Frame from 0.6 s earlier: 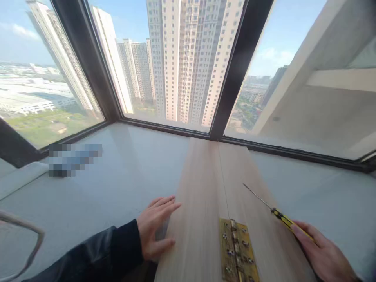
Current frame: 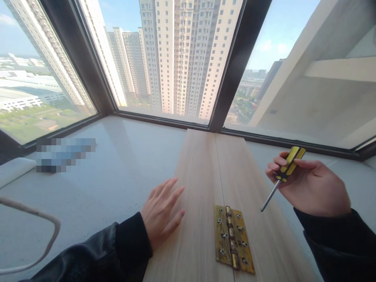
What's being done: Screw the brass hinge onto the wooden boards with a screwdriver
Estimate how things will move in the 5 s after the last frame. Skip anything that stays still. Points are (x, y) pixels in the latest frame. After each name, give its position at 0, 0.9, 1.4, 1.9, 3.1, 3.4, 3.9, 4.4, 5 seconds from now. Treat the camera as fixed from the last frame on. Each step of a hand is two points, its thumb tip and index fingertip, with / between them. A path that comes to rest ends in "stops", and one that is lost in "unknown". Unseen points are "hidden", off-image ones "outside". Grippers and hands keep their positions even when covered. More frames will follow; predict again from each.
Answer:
yellow and black screwdriver: hidden (272, 195) (280, 196) (289, 196) (314, 227) (297, 219) (282, 208) (288, 212) (296, 212)
small metal screw: (239, 216) (236, 215) (237, 215) (238, 214) (247, 227) stops

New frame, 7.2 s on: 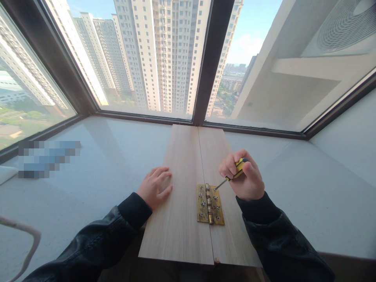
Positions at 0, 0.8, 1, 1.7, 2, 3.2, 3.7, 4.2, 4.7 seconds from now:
right hand: (250, 161)/(235, 162) (256, 155)/(233, 158) (255, 155)/(236, 163) (263, 157)/(237, 165) (256, 158)/(234, 161) (264, 156)/(241, 164) (259, 161)/(237, 162) (257, 153)/(234, 161) (261, 153)/(231, 164)

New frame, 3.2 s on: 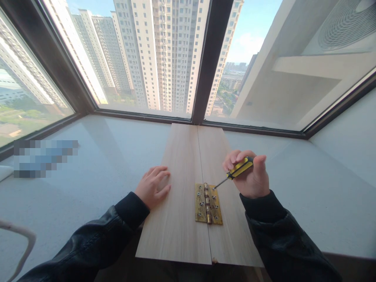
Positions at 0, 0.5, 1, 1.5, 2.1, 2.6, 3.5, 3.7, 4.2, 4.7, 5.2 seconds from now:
yellow and black screwdriver: (236, 171) (236, 171) (234, 168) (237, 170) (245, 169) (223, 187) (223, 170) (233, 164) (251, 183) (252, 184) (255, 186)
small metal screw: (214, 188) (215, 187) (216, 186) (215, 185) (217, 185) (213, 189) (212, 173) (214, 184) stops
right hand: (264, 155)/(240, 164) (258, 160)/(236, 161) (256, 152)/(233, 160) (260, 152)/(230, 164) (271, 149)/(239, 161) (212, 186)/(224, 189) (213, 170)/(215, 169) (225, 160)/(226, 160) (271, 163)/(259, 175) (274, 166)/(262, 178) (281, 172)/(267, 182)

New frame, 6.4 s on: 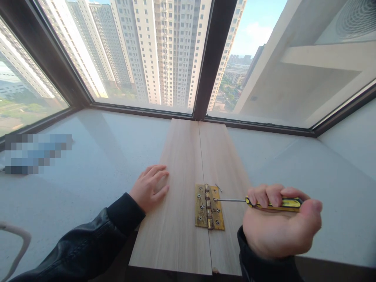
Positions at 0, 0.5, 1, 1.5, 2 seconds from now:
yellow and black screwdriver: (267, 204) (267, 205) (268, 208) (266, 196) (262, 193)
right hand: (314, 198)/(282, 196) (318, 207)/(289, 197) (316, 208)/(291, 197) (326, 199)/(288, 185) (315, 192)/(285, 182)

